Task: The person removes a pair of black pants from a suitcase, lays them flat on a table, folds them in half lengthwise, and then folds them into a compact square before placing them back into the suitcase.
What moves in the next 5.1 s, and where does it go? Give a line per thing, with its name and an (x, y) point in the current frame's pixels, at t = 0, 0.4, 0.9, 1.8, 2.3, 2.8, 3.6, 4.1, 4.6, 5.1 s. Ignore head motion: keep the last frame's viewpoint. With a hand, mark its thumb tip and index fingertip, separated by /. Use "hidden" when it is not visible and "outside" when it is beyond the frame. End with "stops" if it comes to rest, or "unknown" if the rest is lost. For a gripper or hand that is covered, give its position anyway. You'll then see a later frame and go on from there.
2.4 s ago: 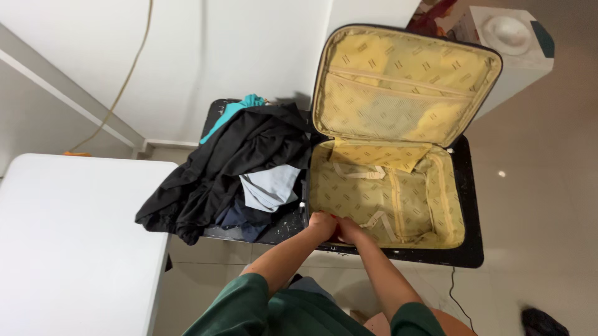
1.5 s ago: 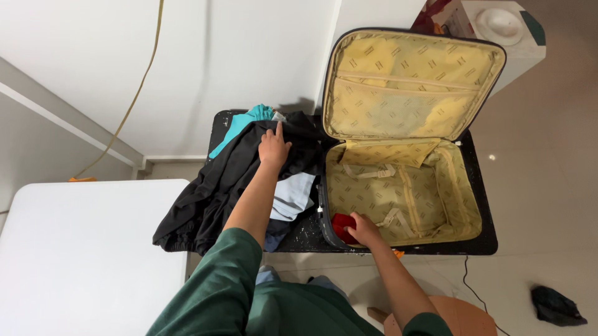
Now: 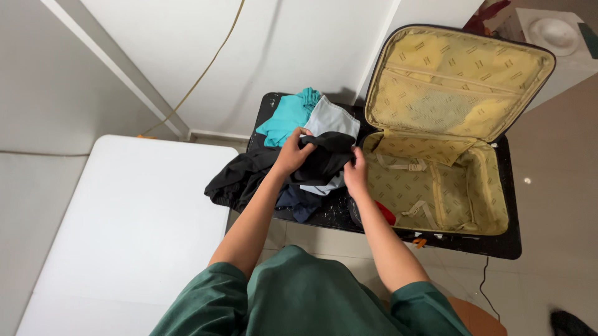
black pants: (313, 161) (269, 176) (260, 173) (114, 234) outside outside outside (2, 285) (39, 277) (46, 283)
left hand: (313, 145)/(309, 138) (304, 169)/(302, 169) (221, 168)/(227, 169) outside outside outside (20, 293)/(32, 294) (101, 314)/(78, 319) (105, 288)/(107, 287) (41, 326)/(44, 334)
right hand: (343, 155)/(346, 150) (335, 178)/(334, 170) (325, 153)/(321, 152) (106, 117)/(103, 113) outside outside (37, 208)/(25, 214) (58, 257)/(33, 255) (106, 291)/(104, 289) (145, 285)/(139, 271)

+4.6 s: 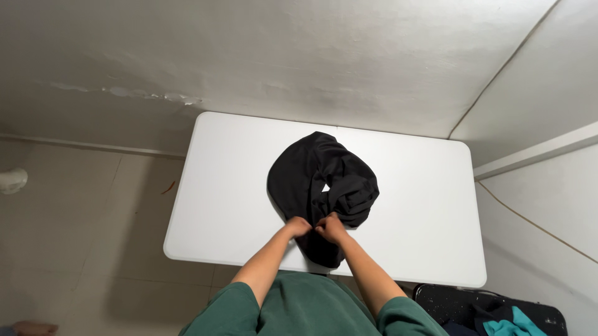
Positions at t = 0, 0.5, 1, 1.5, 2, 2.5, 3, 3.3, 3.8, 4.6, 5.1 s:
black pants: (316, 177) (311, 182) (313, 167) (303, 139) (308, 125) (309, 113) (307, 79) (308, 91) (301, 119) (300, 119) (305, 128)
left hand: (313, 228)/(313, 226) (284, 193)/(276, 194) (263, 161)/(265, 161) (239, 124)/(245, 124) (226, 110)/(229, 110) (235, 88)/(232, 76) (236, 49)/(234, 32) (231, 80)/(238, 75) (275, 138)/(278, 131) (250, 139)/(247, 130) (237, 128)/(237, 123)
right hand: (313, 231)/(313, 227) (318, 259)/(328, 247) (361, 182)/(358, 170) (361, 137)/(352, 132) (385, 111)/(376, 102) (397, 100)/(393, 92) (421, 62)/(418, 56) (407, 89)/(407, 83) (303, 151)/(304, 131) (306, 134)/(306, 131) (292, 170)/(293, 155)

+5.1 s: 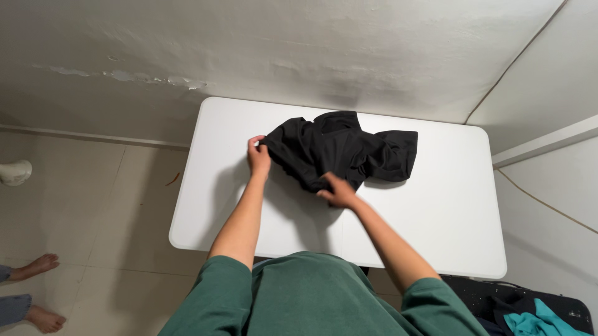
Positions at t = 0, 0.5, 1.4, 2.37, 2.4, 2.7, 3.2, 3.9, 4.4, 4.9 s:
black pants: (335, 151) (316, 201) (316, 207) (318, 208) (318, 208) (321, 206) (327, 209) (340, 206) (320, 219) (320, 218)
left hand: (263, 145)/(263, 140) (271, 185)/(257, 172) (281, 210)/(277, 192) (285, 223)/(280, 196) (285, 222)/(280, 194) (282, 217)/(280, 189) (287, 211)/(284, 189) (295, 196)/(292, 183) (279, 198)/(265, 175) (281, 202)/(270, 183)
right hand: (316, 195)/(319, 178) (393, 205)/(398, 190) (386, 190)/(383, 178) (385, 191)/(386, 179) (388, 193)/(389, 181) (411, 212)/(412, 209) (414, 210)/(410, 196) (409, 204)/(417, 190) (406, 213)/(415, 199) (401, 209)/(408, 197)

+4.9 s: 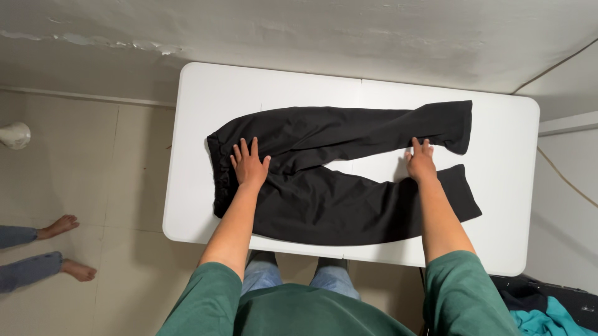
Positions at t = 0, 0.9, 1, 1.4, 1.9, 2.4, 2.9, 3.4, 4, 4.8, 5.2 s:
black pants: (315, 171) (313, 180) (317, 180) (313, 181) (316, 183) (322, 179) (328, 178) (343, 176) (334, 177) (321, 173) (321, 177)
left hand: (268, 158)/(253, 138) (254, 159)/(239, 131) (254, 158)/(240, 128) (277, 203)/(254, 179) (262, 171)/(249, 146) (234, 169)/(214, 159) (235, 186)/(227, 189) (243, 192)/(238, 186) (241, 199)/(225, 188) (256, 203)/(227, 175) (261, 212)/(240, 185)
right hand: (405, 152)/(413, 137) (401, 163)/(414, 145) (404, 167)/(419, 151) (350, 158)/(356, 139) (404, 181)/(423, 170) (407, 202)/(436, 195) (345, 178)/(354, 158) (293, 153)/(292, 133) (287, 161)/(285, 141) (383, 216)/(410, 208) (377, 232)/(407, 221)

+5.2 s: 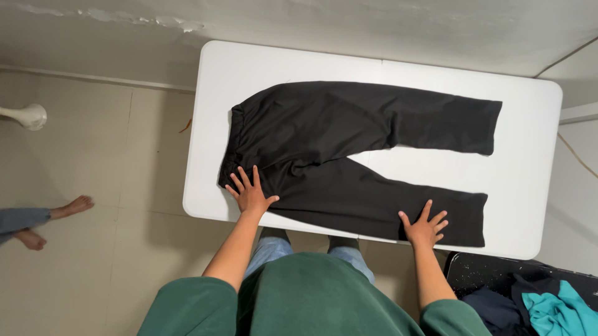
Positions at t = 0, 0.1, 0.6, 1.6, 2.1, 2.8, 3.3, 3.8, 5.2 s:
black pants: (338, 155) (337, 157) (333, 162) (319, 156) (318, 158) (317, 153) (317, 148) (317, 143) (317, 136)
left hand: (277, 193)/(254, 166) (274, 181)/(253, 159) (277, 148)/(259, 112) (285, 170)/(260, 143) (283, 207)/(257, 170) (264, 137)/(246, 99) (241, 159)/(218, 150) (235, 176)/(227, 178) (216, 155)/(217, 161)
right hand: (399, 212)/(432, 199) (397, 214)/(430, 202) (380, 221)/(413, 205) (376, 176)/(391, 162) (361, 133)/(375, 111) (373, 131)/(399, 110) (398, 175)/(421, 166) (388, 205)/(410, 193) (430, 217)/(454, 221)

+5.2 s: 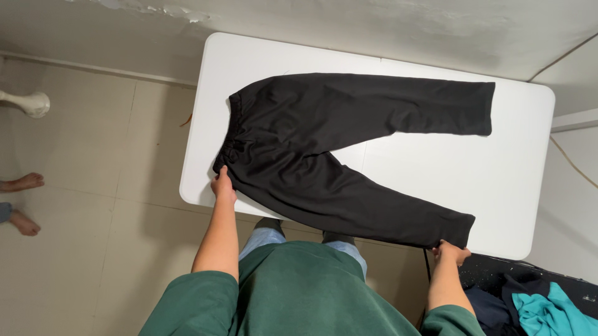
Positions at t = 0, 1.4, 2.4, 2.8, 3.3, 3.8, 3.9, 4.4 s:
black pants: (327, 151) (324, 134) (340, 108) (337, 117) (336, 152) (339, 162) stops
left hand: (224, 165)/(224, 171) (204, 128)/(200, 121) (216, 97)/(199, 96) (238, 126)/(225, 142) (235, 153)/(216, 159) (258, 142)/(252, 123) (257, 145)/(256, 128) (253, 127)/(252, 124)
right hand: (441, 240)/(466, 246) (480, 191)/(488, 189) (488, 92)/(503, 86) (402, 139)/(403, 119) (399, 186)/(399, 169) (439, 192)/(446, 173) (443, 193)/(447, 177) (458, 179)/(457, 180)

